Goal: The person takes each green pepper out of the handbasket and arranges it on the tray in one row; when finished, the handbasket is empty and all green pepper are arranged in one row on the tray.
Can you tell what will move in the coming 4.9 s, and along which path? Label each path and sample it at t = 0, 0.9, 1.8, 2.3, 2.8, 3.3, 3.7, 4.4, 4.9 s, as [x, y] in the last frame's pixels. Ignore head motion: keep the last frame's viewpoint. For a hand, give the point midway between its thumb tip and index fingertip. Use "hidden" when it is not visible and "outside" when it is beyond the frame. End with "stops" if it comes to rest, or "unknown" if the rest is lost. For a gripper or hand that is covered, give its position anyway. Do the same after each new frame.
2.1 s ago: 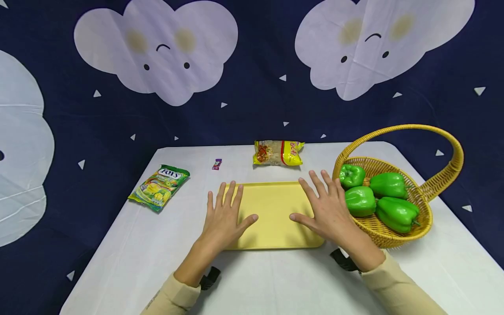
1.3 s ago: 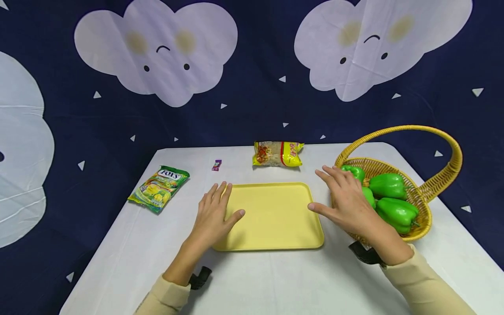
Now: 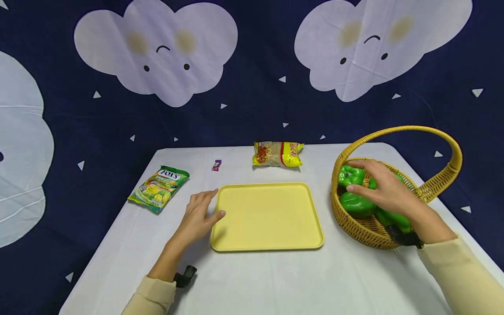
left hand: [221, 201] [217, 211] stops
right hand: [349, 177] [357, 180] [358, 187] [359, 194] [359, 199] [359, 203] [358, 199] [356, 191] [356, 186]

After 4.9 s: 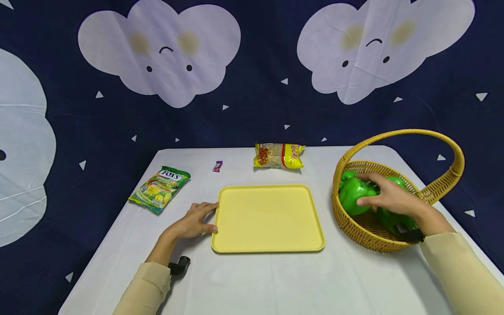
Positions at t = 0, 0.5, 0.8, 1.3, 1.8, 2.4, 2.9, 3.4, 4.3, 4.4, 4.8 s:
green bell pepper: [358, 196] [361, 192] [360, 194] [339, 198] [308, 199] [281, 201] [262, 200] [248, 202] [231, 206] [229, 207] [225, 207]
right hand: [357, 188] [361, 184] [359, 188] [338, 194] [305, 197] [275, 197] [257, 198] [243, 201] [225, 207] [223, 207] [218, 207]

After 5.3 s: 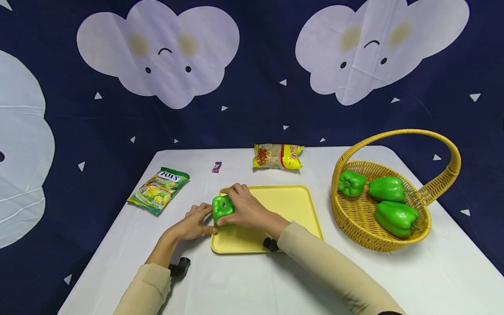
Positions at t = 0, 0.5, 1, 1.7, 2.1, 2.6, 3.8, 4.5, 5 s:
right hand: [219, 208] [239, 200] [275, 190] [324, 178] [342, 182] [351, 177] [349, 183] [347, 184] [345, 187]

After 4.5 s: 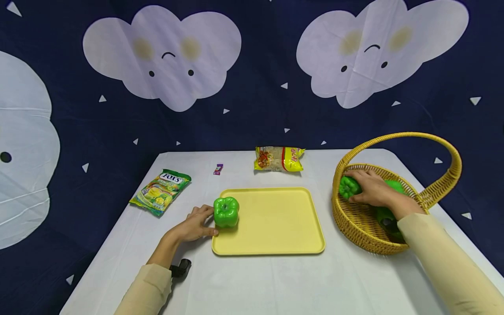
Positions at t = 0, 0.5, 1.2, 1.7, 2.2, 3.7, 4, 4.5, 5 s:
green bell pepper: [350, 187] [349, 190] [350, 188] [350, 187] [351, 186] [364, 185] [354, 191] [327, 200] [307, 203]
right hand: [348, 186] [346, 189] [346, 188] [348, 185] [348, 184] [365, 184] [355, 191] [329, 199] [307, 203]

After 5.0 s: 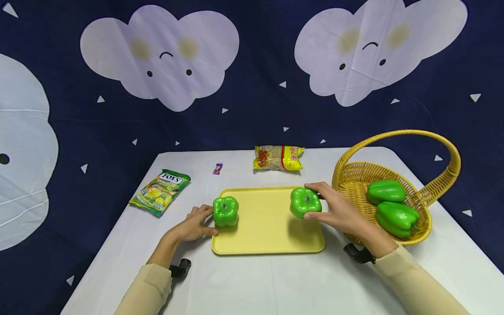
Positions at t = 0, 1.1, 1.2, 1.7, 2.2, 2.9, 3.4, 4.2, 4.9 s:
green bell pepper: [306, 202] [269, 208] [267, 208] [260, 209] [254, 210] stops
right hand: [306, 202] [268, 204] [266, 204] [259, 205] [254, 205] [255, 204] [270, 200] [312, 188] [347, 178]

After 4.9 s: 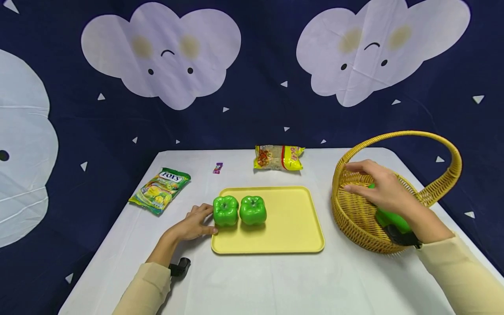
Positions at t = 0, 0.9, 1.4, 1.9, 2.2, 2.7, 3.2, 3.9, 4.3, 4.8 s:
green bell pepper: [373, 190] [373, 190] [373, 190] [380, 193] [379, 192] [366, 192] [354, 193] stops
right hand: [347, 179] [366, 171] [371, 176] [377, 180] [376, 181] [362, 181] [350, 183] [355, 189] [358, 192] [358, 192]

